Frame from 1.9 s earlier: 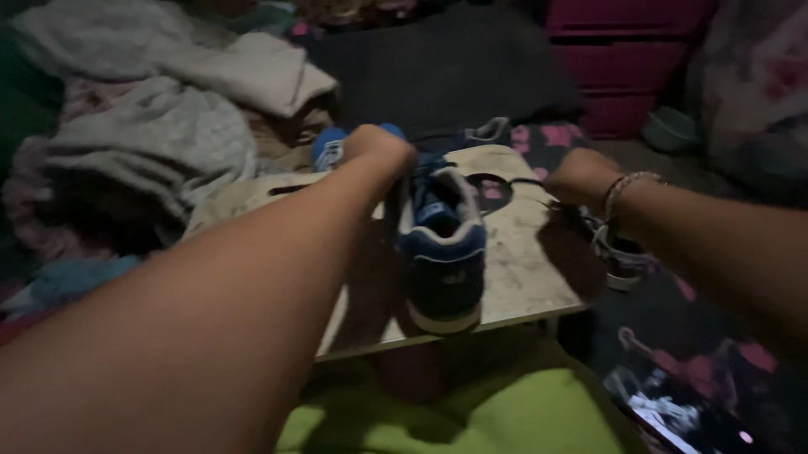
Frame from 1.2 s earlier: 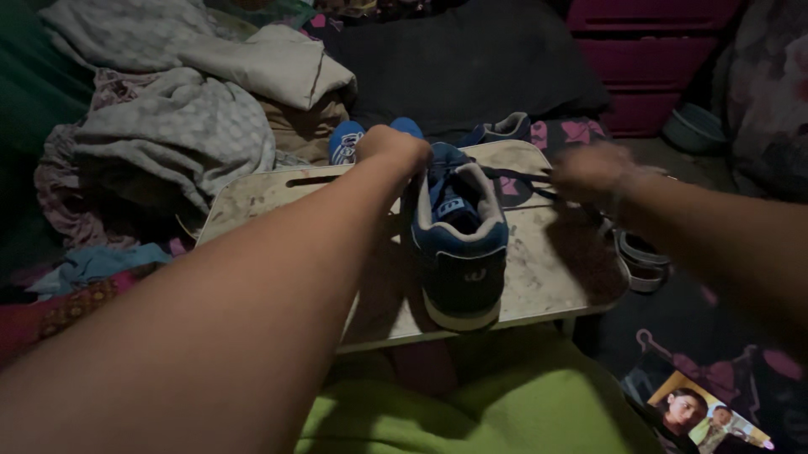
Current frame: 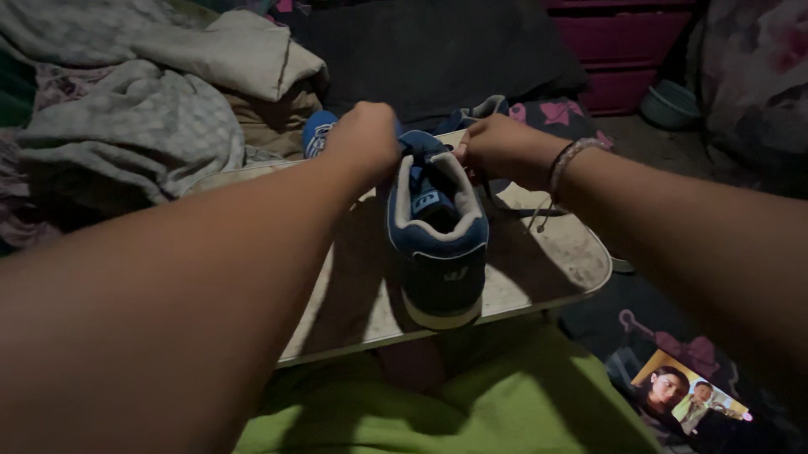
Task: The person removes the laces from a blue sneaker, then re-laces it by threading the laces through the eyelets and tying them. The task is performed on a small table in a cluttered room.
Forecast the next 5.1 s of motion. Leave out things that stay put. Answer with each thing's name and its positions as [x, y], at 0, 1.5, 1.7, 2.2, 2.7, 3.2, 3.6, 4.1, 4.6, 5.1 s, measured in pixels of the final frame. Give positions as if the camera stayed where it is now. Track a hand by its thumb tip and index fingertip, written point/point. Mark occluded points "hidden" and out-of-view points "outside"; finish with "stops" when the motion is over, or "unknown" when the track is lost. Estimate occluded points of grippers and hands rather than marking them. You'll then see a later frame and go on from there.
dark navy shoelace: [436, 150] [376, 167] [374, 162] [447, 150] [422, 148] [433, 135] [463, 104] [467, 125] [449, 88] [374, 165]
left hand: [392, 144]/[386, 138] [389, 56]/[399, 79] [415, 108]/[403, 118] [396, 151]/[393, 137] [400, 154]/[380, 161] [446, 110]/[439, 142] [443, 86]/[435, 110] [476, 80]/[468, 119] [413, 64]/[411, 85] [414, 63]/[419, 88]
right hand: [453, 148]/[456, 162] [441, 147]/[440, 159] [442, 128]/[440, 162] [470, 144]/[473, 140] [432, 135]/[440, 159] [449, 110]/[450, 133] [477, 97]/[482, 121] [482, 91]/[487, 117] [473, 90]/[484, 116] [444, 108]/[453, 136]

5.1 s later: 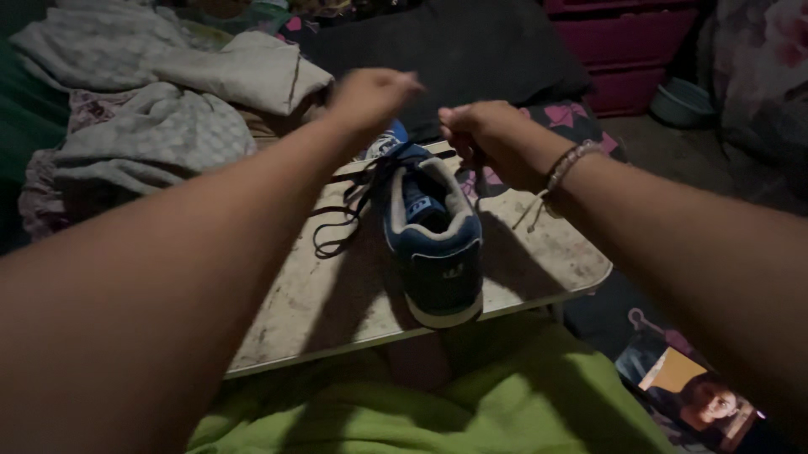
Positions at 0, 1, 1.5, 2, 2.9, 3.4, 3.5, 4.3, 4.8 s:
navy blue sneaker: [432, 236] [432, 236] [432, 236] [432, 236] [441, 235] [447, 229] [444, 230] [425, 243] [411, 242]
dark navy shoelace: [379, 170] [357, 201] [390, 110] [370, 186] [436, 148] [439, 158] [436, 150] [346, 193] [344, 212]
left hand: [415, 73]/[421, 96] [307, 64]/[301, 83] [332, 44]/[309, 70] [415, 151]/[396, 146] [438, 155]/[406, 159] [432, 159]/[398, 150] [418, 154]/[394, 144] [352, 155]/[339, 154] [305, 188]/[293, 170]
right hand: [444, 114]/[453, 141] [446, 153]/[448, 171] [457, 150]/[459, 159] [457, 142]/[453, 143] [443, 161]/[452, 164] [432, 166]/[433, 186] [434, 172]/[434, 193] [452, 168]/[468, 180] [441, 167]/[457, 181]

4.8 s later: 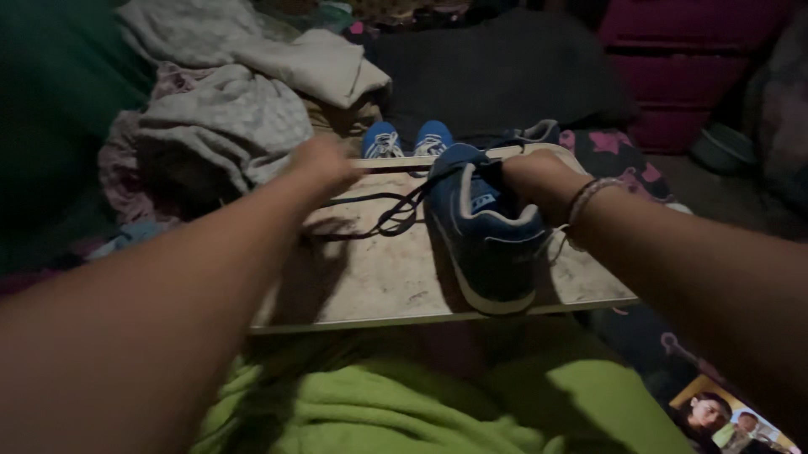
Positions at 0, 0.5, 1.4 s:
dark navy shoelace: [394, 204] [500, 156] [496, 144]
left hand: [363, 176]/[353, 159] [479, 166]/[465, 159] [478, 162]/[458, 157]
right hand: [498, 172]/[509, 187] [483, 160]/[488, 177] [507, 133]/[510, 147]

